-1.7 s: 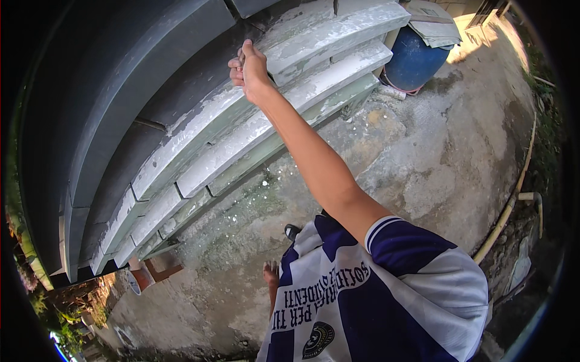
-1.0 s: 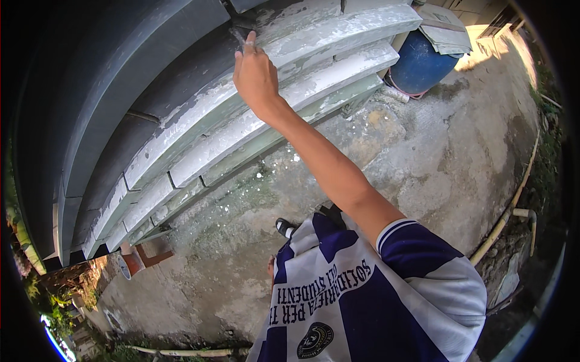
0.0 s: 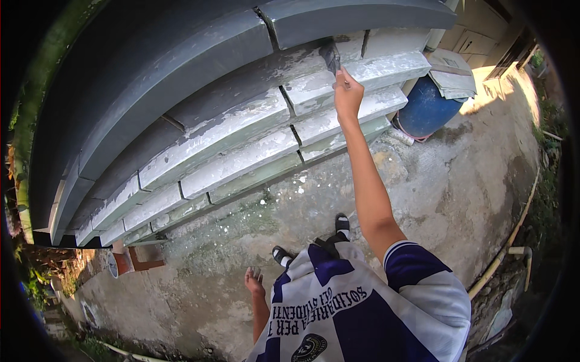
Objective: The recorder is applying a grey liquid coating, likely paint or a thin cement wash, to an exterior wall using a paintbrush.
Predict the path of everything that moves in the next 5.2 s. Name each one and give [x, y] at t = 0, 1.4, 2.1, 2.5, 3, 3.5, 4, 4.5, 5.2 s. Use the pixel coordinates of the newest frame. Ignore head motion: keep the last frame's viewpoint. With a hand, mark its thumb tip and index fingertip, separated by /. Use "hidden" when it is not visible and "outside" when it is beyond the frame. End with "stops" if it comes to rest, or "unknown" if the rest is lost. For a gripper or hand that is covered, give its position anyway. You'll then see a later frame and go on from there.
grey-coated paintbrush: [333, 60] [386, 45] [352, 48] [366, 43] [365, 44] [342, 58] [276, 75] [267, 77] [309, 65]
left hand: [250, 270]/[250, 267] [259, 273]/[259, 270] [248, 264]/[249, 262] [256, 274]/[255, 271] [259, 274]/[259, 272] [256, 272]/[256, 270] [261, 280]/[260, 277] [265, 276]/[267, 277] [269, 282]/[269, 280]
right hand: [332, 74]/[334, 69] [380, 55]/[379, 53] [353, 69]/[356, 58] [363, 61]/[366, 48] [366, 63]/[368, 51] [347, 75]/[348, 63] [291, 87]/[294, 73] [265, 94]/[268, 76] [304, 89]/[313, 73]

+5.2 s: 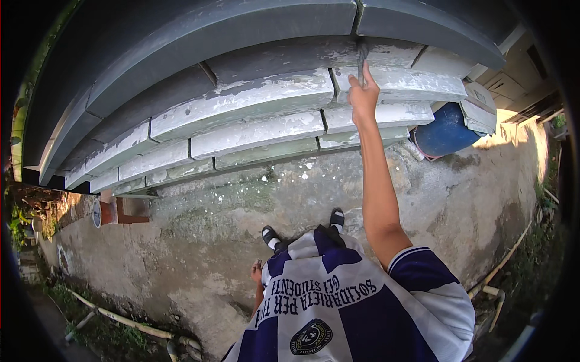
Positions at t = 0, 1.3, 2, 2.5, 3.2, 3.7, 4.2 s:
grey-coated paintbrush: [362, 58] [421, 56] [368, 60] [373, 54] [324, 54] [365, 52] [404, 56]
left hand: [257, 263]/[257, 260] [261, 262]/[259, 259] [266, 258]/[266, 257] [259, 254]/[259, 252] [241, 255]/[240, 252] [241, 249]/[240, 247] [258, 250]/[257, 247]
right hand: [351, 79]/[361, 66] [422, 65]/[416, 71] [378, 80]/[381, 76] [363, 76]/[375, 66] [339, 65]/[330, 72] [371, 64]/[366, 74] [410, 73]/[406, 83]

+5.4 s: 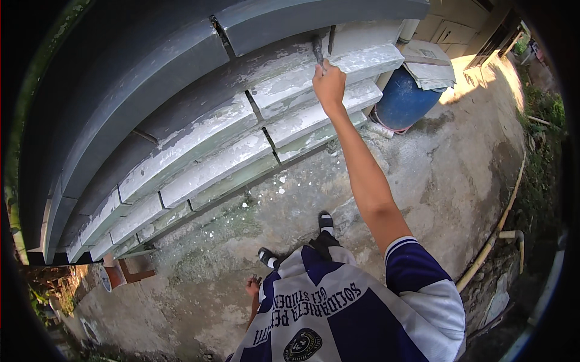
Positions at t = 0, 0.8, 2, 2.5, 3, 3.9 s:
grey-coated paintbrush: [318, 51] [271, 78] [312, 59] [246, 94] [323, 57] [233, 108]
left hand: [254, 276]/[253, 274] [237, 271]/[235, 268] [254, 268]/[253, 266] [244, 271]/[242, 270] [254, 279]/[253, 278] [257, 265]/[257, 262]
right hand: [323, 69]/[328, 65] [280, 92]/[287, 84] [306, 75]/[316, 65] [257, 108]/[260, 97] [318, 75]/[327, 67] [251, 121]/[251, 109]

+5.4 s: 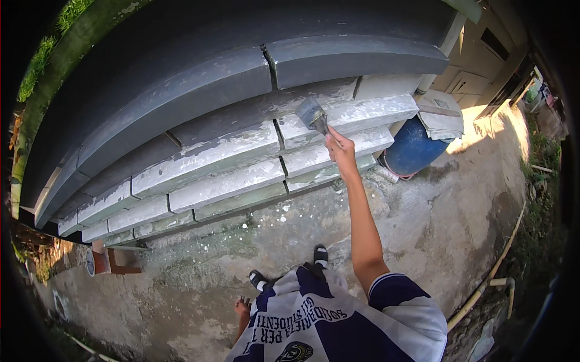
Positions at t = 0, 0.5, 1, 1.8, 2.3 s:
grey-coated paintbrush: [316, 119] [292, 160] [198, 226] [137, 288] [94, 311]
left hand: [238, 297]/[237, 295] [262, 292]/[260, 288] [235, 320]/[233, 317] [221, 342]/[220, 338] [206, 360]/[207, 358]
right hand: [330, 136]/[328, 127] [311, 179]/[302, 173] [216, 232]/[210, 234] [147, 294]/[145, 298] [100, 312]/[99, 314]

